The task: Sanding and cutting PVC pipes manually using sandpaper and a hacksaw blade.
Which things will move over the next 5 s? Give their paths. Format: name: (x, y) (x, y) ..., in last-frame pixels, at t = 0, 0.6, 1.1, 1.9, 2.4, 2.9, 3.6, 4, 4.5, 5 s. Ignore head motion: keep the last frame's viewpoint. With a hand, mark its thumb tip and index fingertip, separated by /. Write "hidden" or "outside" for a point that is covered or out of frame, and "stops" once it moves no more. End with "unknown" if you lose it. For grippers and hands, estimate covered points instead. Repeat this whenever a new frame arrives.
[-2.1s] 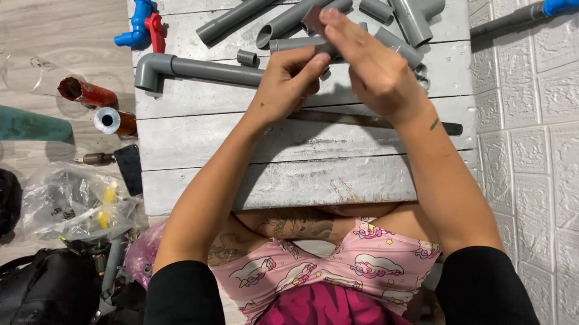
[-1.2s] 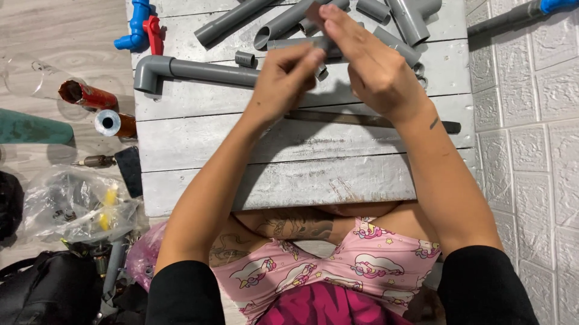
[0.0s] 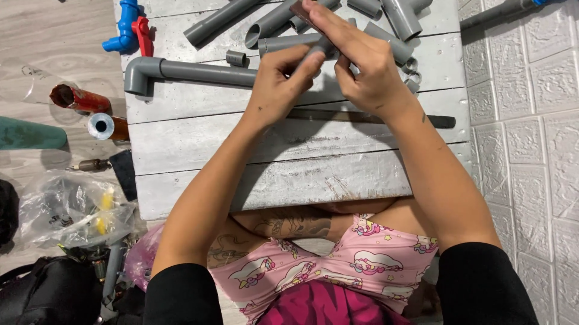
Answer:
short grey PVC pipe: (315, 51) (304, 46) (283, 28) (316, 44) (285, 18) (318, 45) (284, 17) (296, 32) (307, 35) (298, 33)
reddish-brown sandpaper: (301, 10) (300, 14) (307, 14) (323, 21) (338, 21) (333, 34) (336, 34) (319, 24) (320, 23) (314, 23)
left hand: (320, 55)/(306, 81) (309, 50)/(303, 74) (288, 36)/(286, 60) (318, 56)/(314, 28) (288, 28)/(280, 1) (314, 54)/(314, 29) (288, 26)/outside (301, 39)/(294, 14) (304, 43)/(303, 19) (304, 42)/(300, 20)
right hand: (351, 51)/(313, 14) (346, 50)/(311, 19) (352, 50)/(315, 27) (341, 52)/(318, 5) (349, 44)/outside (338, 50)/(320, 4) (334, 43)/outside (325, 39)/(317, 6) (328, 38)/(317, 5) (324, 41)/(311, 9)

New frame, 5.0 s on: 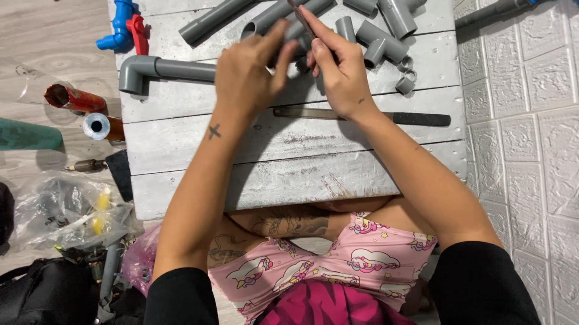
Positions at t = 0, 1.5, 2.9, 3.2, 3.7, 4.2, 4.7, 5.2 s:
reddish-brown sandpaper: (305, 23) (313, 27) (312, 39) (311, 38) (312, 41) (311, 39) (315, 41) (322, 31)
left hand: (295, 43)/(291, 21) (297, 47)/(287, 24) (297, 48)/(285, 34) (296, 47)/(284, 31) (295, 45)/(287, 39) (293, 45)/(288, 40) (296, 46)/(290, 39) (297, 48)/(297, 40)
right hand: (315, 41)/(302, 10) (313, 46)/(306, 3) (313, 51)/(297, 11) (313, 50)/(296, 10) (313, 52)/(299, 13) (316, 48)/(302, 11) (321, 48)/(306, 13) (330, 41)/(320, 3)

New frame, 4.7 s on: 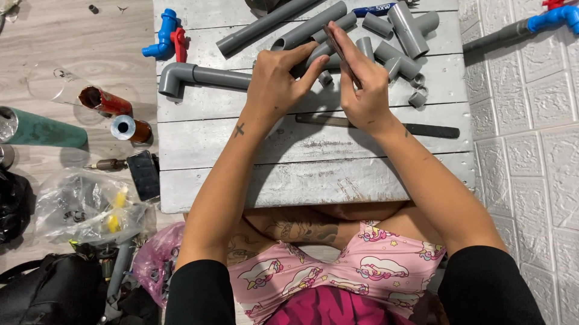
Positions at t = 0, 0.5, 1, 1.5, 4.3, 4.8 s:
reddish-brown sandpaper: (342, 54) (348, 46) (344, 47) (349, 39) hidden hidden
left hand: (325, 58)/(319, 52) (327, 59)/(326, 53) (332, 66)/(331, 52) (331, 67)/(330, 55) unknown
right hand: (346, 61)/(337, 30) (354, 56)/(349, 22) (356, 64)/(344, 26) (362, 57)/(359, 25) unknown

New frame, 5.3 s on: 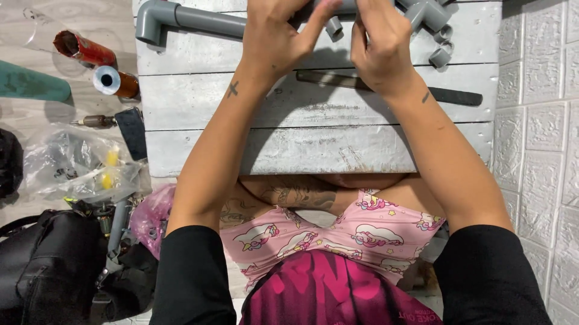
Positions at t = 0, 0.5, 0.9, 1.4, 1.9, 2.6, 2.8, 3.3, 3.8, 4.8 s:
short grey PVC pipe: (318, 5) (319, 2) (358, 96) (388, 189) outside outside outside outside outside (297, 13)
reddish-brown sandpaper: hidden hidden outside outside outside (351, 3) (350, 5) (350, 7) (351, 7) hidden
left hand: (333, 1)/(320, 7) outside/(320, 17) (369, 110)/(380, 98) (384, 214)/(409, 207) (326, 7)/outside (318, 1)/outside (319, 6)/outside (319, 8)/(308, 3) (321, 3)/(315, 3) (303, 16)/(304, 15)
right hand: (369, 12)/outside (371, 23)/outside (386, 1)/outside outside outside (346, 19)/outside (346, 20)/outside (348, 22)/outside (348, 22)/outside (374, 5)/outside

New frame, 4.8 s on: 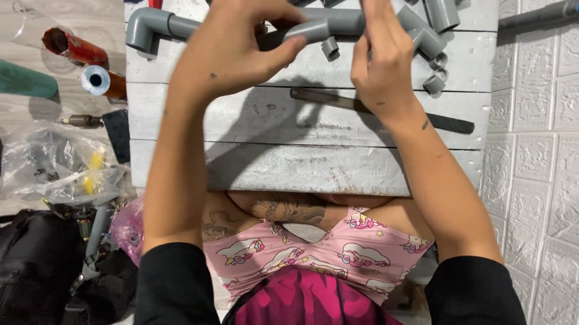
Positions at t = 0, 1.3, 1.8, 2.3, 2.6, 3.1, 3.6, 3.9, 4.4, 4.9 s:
short grey PVC pipe: (294, 35) (301, 45) (301, 45) (289, 61) (281, 72) (267, 92) (282, 136) (290, 134) (313, 143) (312, 145)
reddish-brown sandpaper: hidden hidden (386, 34) (394, 16) (394, 16) (394, 16) hidden hidden hidden hidden
hacksaw blade with black handle: (382, 109) (382, 109) (382, 109) (392, 109) (391, 110) (393, 143) (368, 168) (362, 168) (344, 143) (347, 133)

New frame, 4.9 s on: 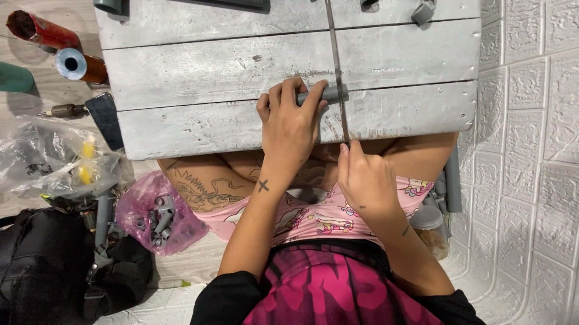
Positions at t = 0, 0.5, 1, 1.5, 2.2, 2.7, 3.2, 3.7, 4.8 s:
short grey PVC pipe: (306, 97) (312, 95) (311, 95) (308, 96) (315, 91) stops
hacksaw blade with black handle: (339, 81) (340, 82) (341, 82) (343, 83) (334, 85) (335, 82) (336, 78) (337, 73) (336, 67)
left hand: (325, 99)/(322, 85) (332, 98)/(327, 83) (334, 96)/(327, 84) (332, 94)/(326, 83) (337, 94)/(334, 83) stops
right hand: (343, 148)/(351, 148) (347, 145)/(354, 144) (349, 146)/(355, 143) (349, 143)/(355, 140) (345, 142)/(349, 142) (345, 136)/(350, 139) (344, 133)/(350, 136) (344, 128)/(350, 129) (346, 123)/(348, 123)

